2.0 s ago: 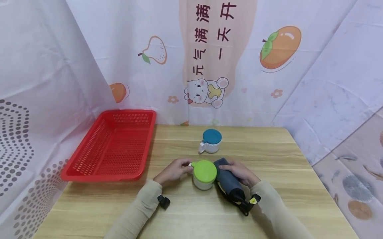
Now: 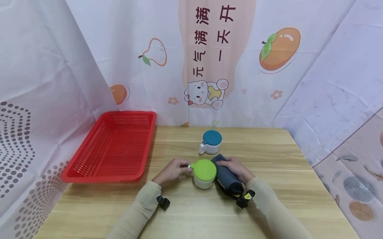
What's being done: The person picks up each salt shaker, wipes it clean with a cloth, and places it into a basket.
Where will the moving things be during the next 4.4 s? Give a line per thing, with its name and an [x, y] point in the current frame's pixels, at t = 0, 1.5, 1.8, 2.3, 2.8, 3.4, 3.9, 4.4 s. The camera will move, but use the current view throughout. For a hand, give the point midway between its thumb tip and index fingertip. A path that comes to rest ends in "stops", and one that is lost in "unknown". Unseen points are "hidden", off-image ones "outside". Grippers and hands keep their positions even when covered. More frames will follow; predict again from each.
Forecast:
white salt shaker with green lid: [204, 174] [202, 182] [202, 181] [204, 176] [204, 172] [206, 171] [207, 169] [207, 167]
dark gray cloth: [227, 176] [218, 172] [220, 172] [224, 171] [226, 176] [225, 185] [221, 194] [208, 201]
right hand: [217, 163] [201, 164] [204, 162] [211, 159] [218, 163] [223, 170] [222, 179] [211, 185]

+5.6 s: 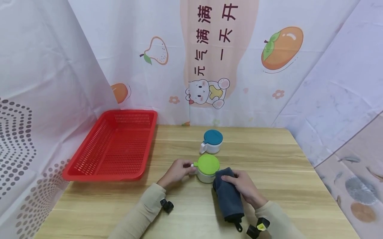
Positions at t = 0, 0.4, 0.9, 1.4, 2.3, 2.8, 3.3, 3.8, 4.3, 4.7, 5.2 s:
dark gray cloth: [229, 195] [236, 184] [235, 174] [235, 168] [237, 162] [233, 159] [228, 156] [228, 153] [232, 155] [231, 161] [230, 168]
right hand: [222, 179] [227, 167] [227, 160] [220, 158] [210, 167] [204, 167] [199, 162] [200, 156] [206, 154] [208, 156] [211, 157]

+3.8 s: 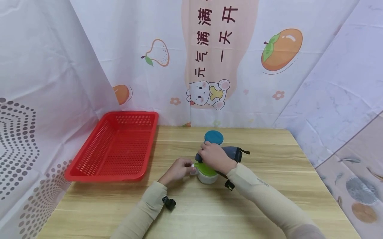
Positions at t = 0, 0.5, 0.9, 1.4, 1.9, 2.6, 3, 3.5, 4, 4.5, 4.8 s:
dark gray cloth: [229, 153] [232, 156] [231, 162] [231, 168] [231, 170] [238, 174] [240, 174] [241, 171] [236, 166] [230, 161] [229, 159]
right hand: [200, 156] [206, 155] [209, 156] [211, 158] [212, 157] [219, 161] [218, 167] [215, 169] [207, 171] [200, 169] [199, 166]

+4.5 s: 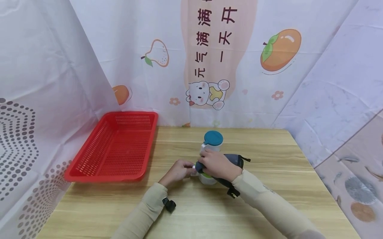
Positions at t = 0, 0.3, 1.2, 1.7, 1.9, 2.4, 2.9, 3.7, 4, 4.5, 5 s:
dark gray cloth: [230, 161] [228, 159] [230, 156] [231, 163] [232, 169] [236, 172] [240, 175] [240, 170] [237, 167] [229, 163] [227, 160]
right hand: [200, 169] [199, 166] [203, 158] [210, 157] [213, 159] [217, 162] [217, 166] [213, 171] [208, 172] [199, 170] [198, 166]

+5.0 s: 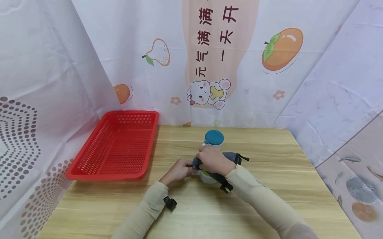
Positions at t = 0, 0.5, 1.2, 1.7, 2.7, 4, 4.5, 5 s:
white salt shaker with green lid: [208, 175] [208, 173] [209, 170] [210, 170] [208, 171] [207, 170] [204, 167] [203, 164]
dark gray cloth: [227, 159] [229, 158] [230, 173] [234, 178] [233, 182] [241, 183] [244, 185] [246, 186]
left hand: [195, 172] [196, 173] [197, 173] [197, 173] [197, 170] [194, 170] [191, 168] [189, 164]
right hand: [198, 165] [200, 161] [212, 162] [214, 165] [215, 170] [230, 167] [232, 167] [234, 169]

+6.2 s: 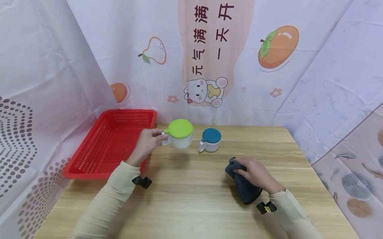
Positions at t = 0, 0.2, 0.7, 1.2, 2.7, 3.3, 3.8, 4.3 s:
white salt shaker with green lid: [180, 133] [175, 128] [159, 117] [146, 114] [125, 119] [119, 124] [118, 127] [118, 128]
left hand: [165, 135] [160, 130] [144, 119] [131, 115] [112, 122] [107, 127] [105, 130] [104, 131]

